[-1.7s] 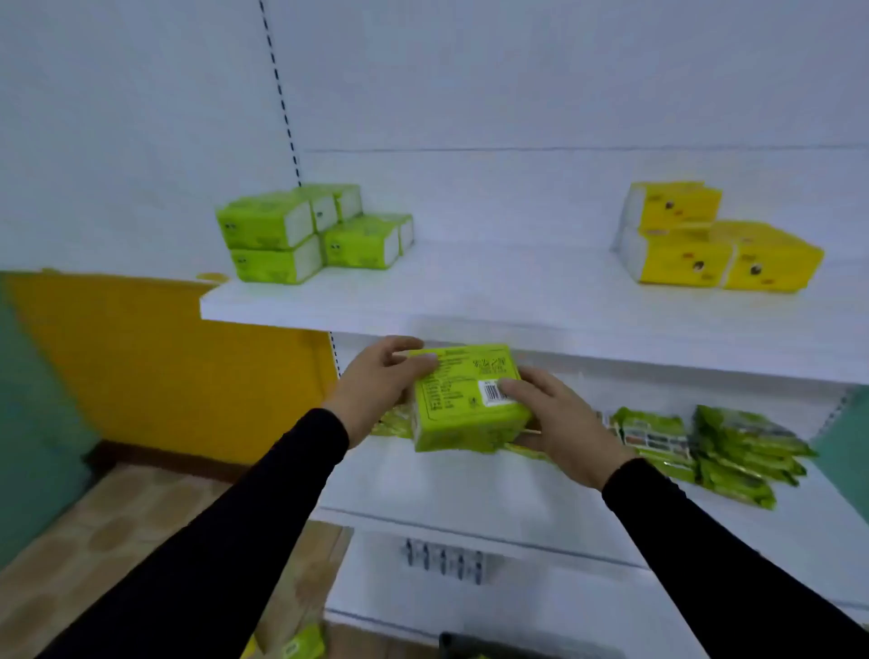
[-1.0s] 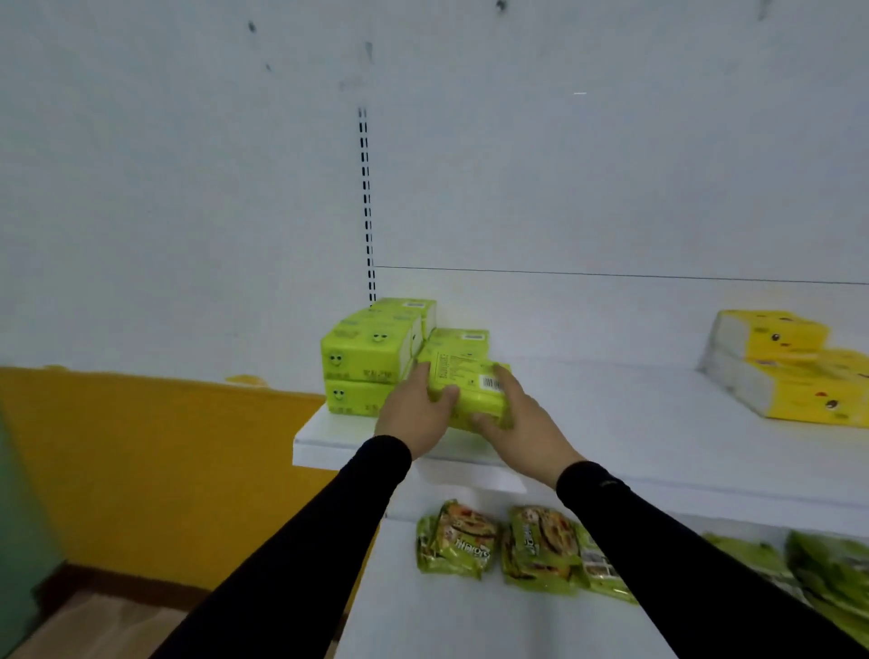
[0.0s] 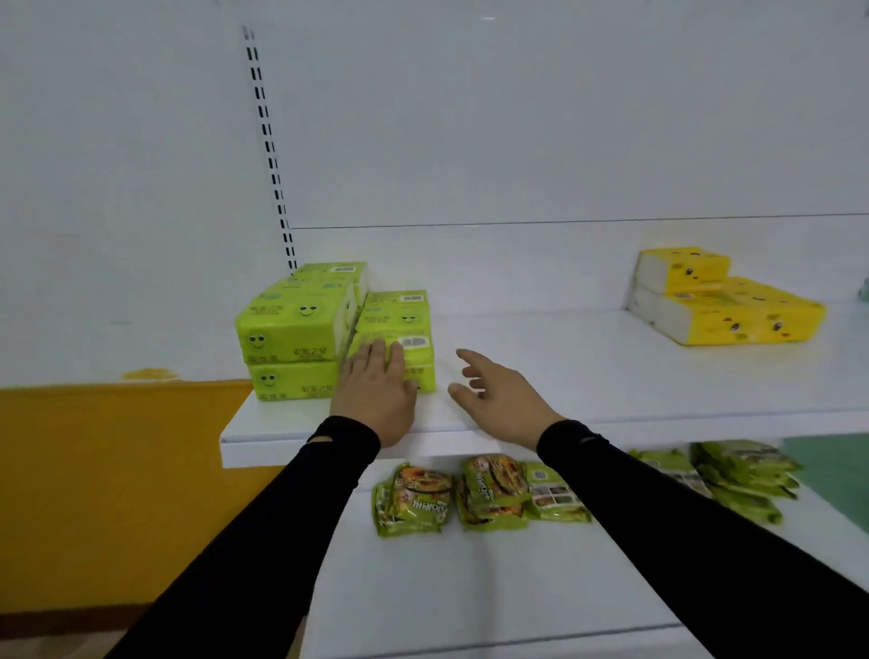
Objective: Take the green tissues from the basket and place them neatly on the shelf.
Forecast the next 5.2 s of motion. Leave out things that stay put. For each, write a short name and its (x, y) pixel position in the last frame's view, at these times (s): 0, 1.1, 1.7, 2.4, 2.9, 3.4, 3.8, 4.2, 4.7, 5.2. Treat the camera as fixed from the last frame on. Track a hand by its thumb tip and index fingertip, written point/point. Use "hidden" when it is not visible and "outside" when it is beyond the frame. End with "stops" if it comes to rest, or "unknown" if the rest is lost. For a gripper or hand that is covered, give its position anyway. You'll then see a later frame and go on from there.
green tissue pack: hidden outside outside outside (694, 516) (498, 373) (426, 293) (410, 277) (402, 287) (395, 282)
left hand: (411, 375)/(394, 338) outside outside outside/(669, 639) (708, 526)/(619, 492) (512, 401)/(436, 344) (402, 313)/(395, 257) (395, 284)/(386, 251) (371, 280)/(375, 270) (370, 262)/(360, 241)
right hand: (450, 382)/(457, 347) outside outside outside/(752, 651) (766, 537)/(716, 481) (529, 391)/(516, 372) (437, 304)/(435, 297) (417, 277)/(417, 281) (423, 293)/(417, 291) (429, 281)/(444, 270)

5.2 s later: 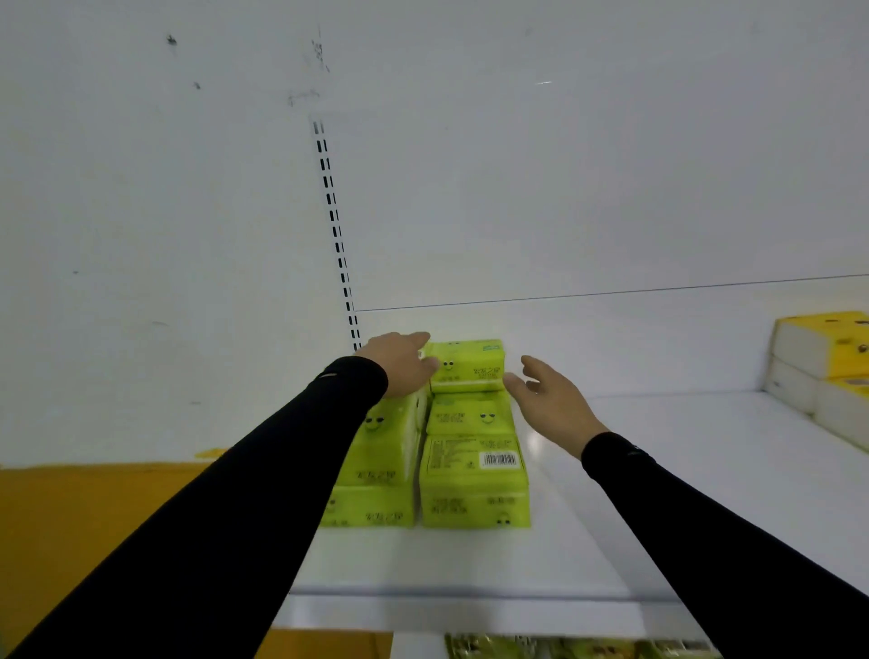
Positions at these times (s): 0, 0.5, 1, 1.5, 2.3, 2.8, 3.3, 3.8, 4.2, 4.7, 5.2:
green tissue pack: outside outside outside outside outside outside (824, 530) (466, 389) (476, 400) (469, 396) (453, 383)
left hand: (436, 354)/(423, 327) (573, 539)/(531, 442) outside outside outside outside outside/(789, 449) (458, 441)/(405, 335) (454, 413)/(431, 364) (446, 393)/(420, 350) (600, 406)/(556, 360)
right hand: (505, 373)/(522, 354) (703, 613)/(710, 538) outside outside outside outside outside (484, 443)/(496, 363) (485, 419)/(490, 386) (478, 408)/(505, 372) (672, 452)/(675, 409)

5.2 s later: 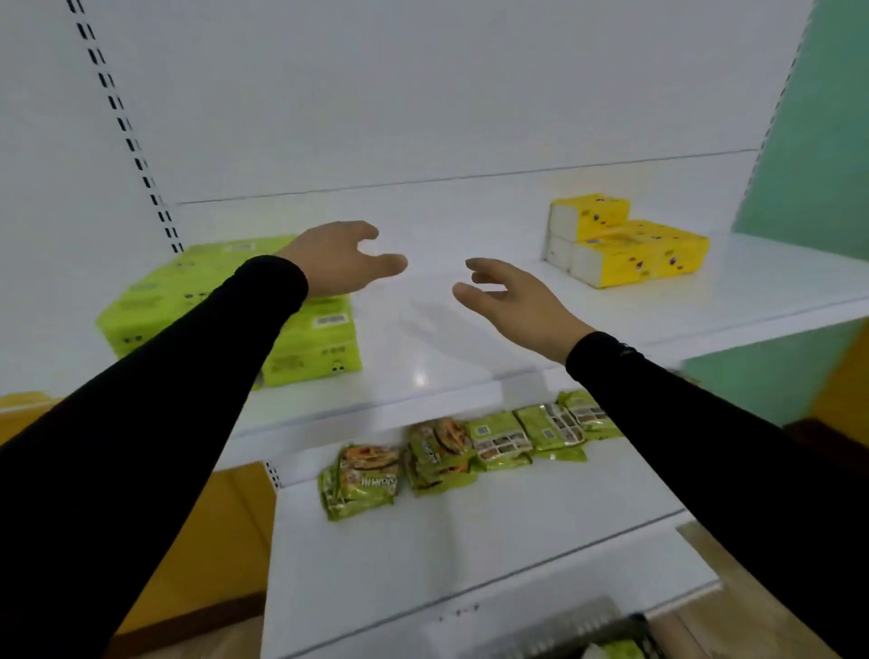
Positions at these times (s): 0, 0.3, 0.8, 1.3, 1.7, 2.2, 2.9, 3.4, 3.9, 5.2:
green tissue pack: outside outside outside outside outside outside outside (728, 514) (608, 391) (293, 308)
left hand: (407, 255)/(378, 229) (597, 380)/(548, 350) (646, 600)/(616, 577) outside outside outside outside (673, 478)/(651, 470) (549, 364)/(506, 361) (136, 324)/(159, 338)
right hand: (456, 280)/(465, 257) (644, 385)/(631, 361) (699, 602)/(687, 589) outside outside outside outside/(626, 630) (714, 476)/(700, 486) (631, 363)/(581, 347) (321, 288)/(336, 292)

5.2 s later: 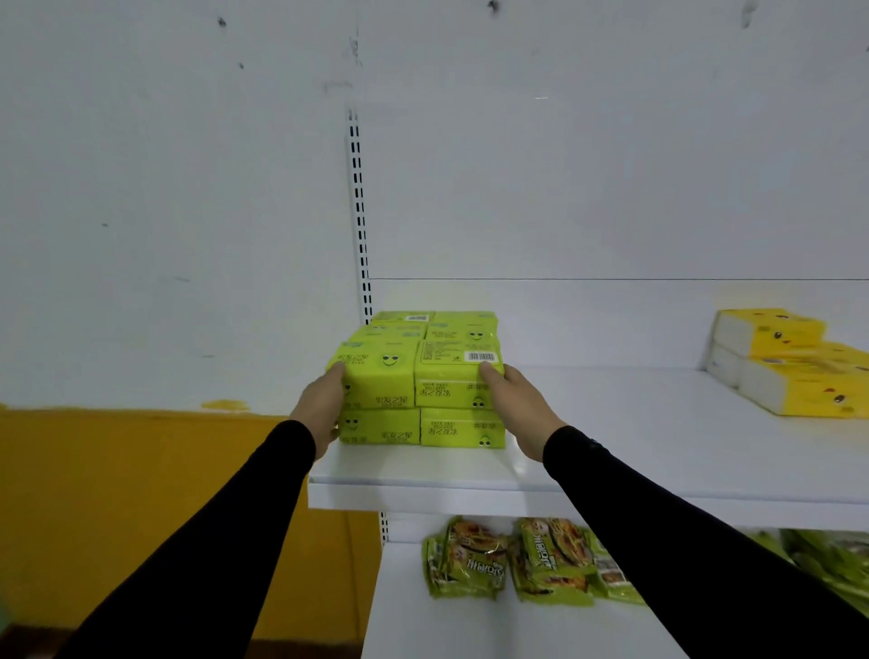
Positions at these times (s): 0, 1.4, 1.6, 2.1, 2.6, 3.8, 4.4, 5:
green tissue pack: outside outside outside outside outside (852, 461) (558, 387) (523, 362)
left hand: (343, 364)/(349, 377) (854, 634)/(809, 596) outside outside outside outside/(824, 426) (567, 399)/(553, 385) (548, 389)/(518, 360)
right hand: (482, 358)/(487, 362) outside outside outside outside outside (587, 390)/(586, 382) (554, 378)/(542, 374)

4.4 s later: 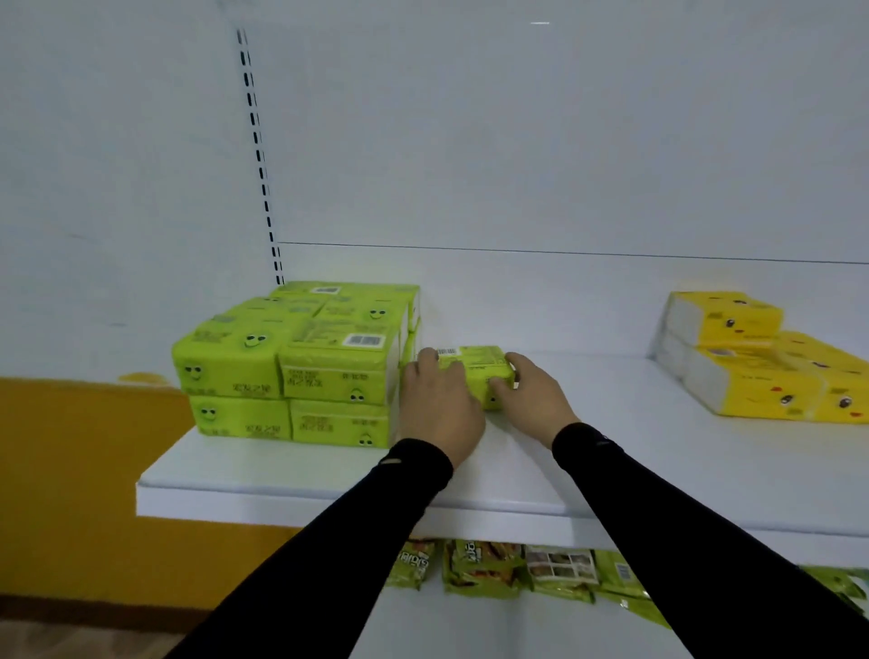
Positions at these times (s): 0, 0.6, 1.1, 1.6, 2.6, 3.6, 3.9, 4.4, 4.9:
green tissue pack: (474, 374) (452, 343) (443, 335) stops
green tissue pack: outside outside outside outside outside outside outside (788, 581) (488, 420)
left hand: (465, 390)/(455, 373) (463, 375)/(437, 341) (493, 343)/(468, 326) (753, 612)/(700, 554) outside outside outside (755, 567)/(679, 519) (464, 434)/(436, 377)
right hand: (496, 380)/(502, 369) (475, 362)/(465, 357) (538, 343)/(545, 334) (843, 621)/(802, 586) outside outside outside (836, 559)/(810, 496) (510, 419)/(520, 381)

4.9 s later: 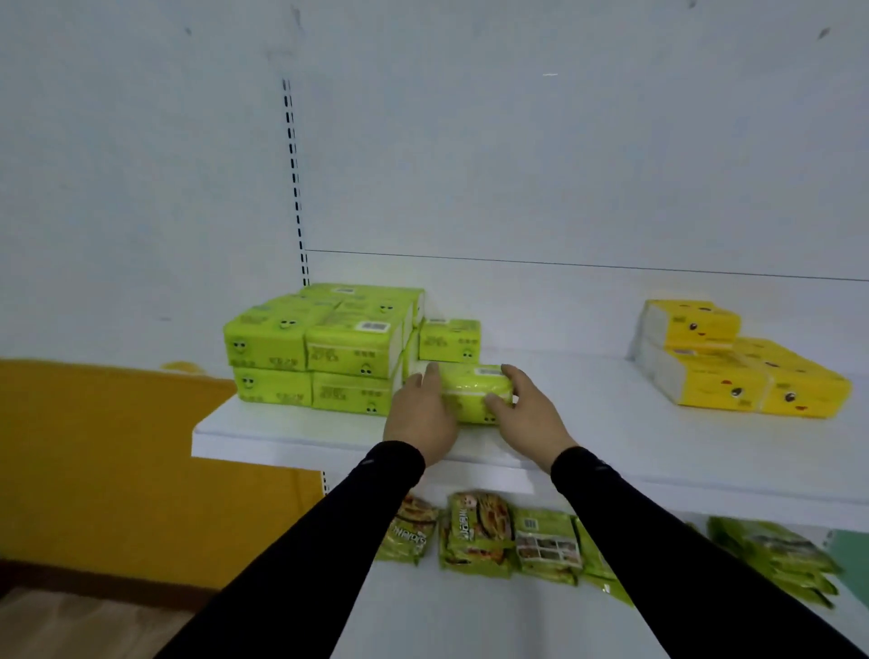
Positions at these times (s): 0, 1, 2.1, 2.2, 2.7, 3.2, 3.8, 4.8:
green tissue pack: (470, 391) (436, 347) hidden hidden hidden hidden (446, 353) (446, 353)
green tissue pack: outside outside outside outside outside outside outside (454, 398)
left hand: (449, 402)/(430, 358) (464, 355)/(453, 341) outside outside outside outside outside (435, 409)/(412, 371)
right hand: (488, 392)/(500, 364) (492, 360)/(501, 341) outside outside outside outside outside (478, 397)/(498, 375)

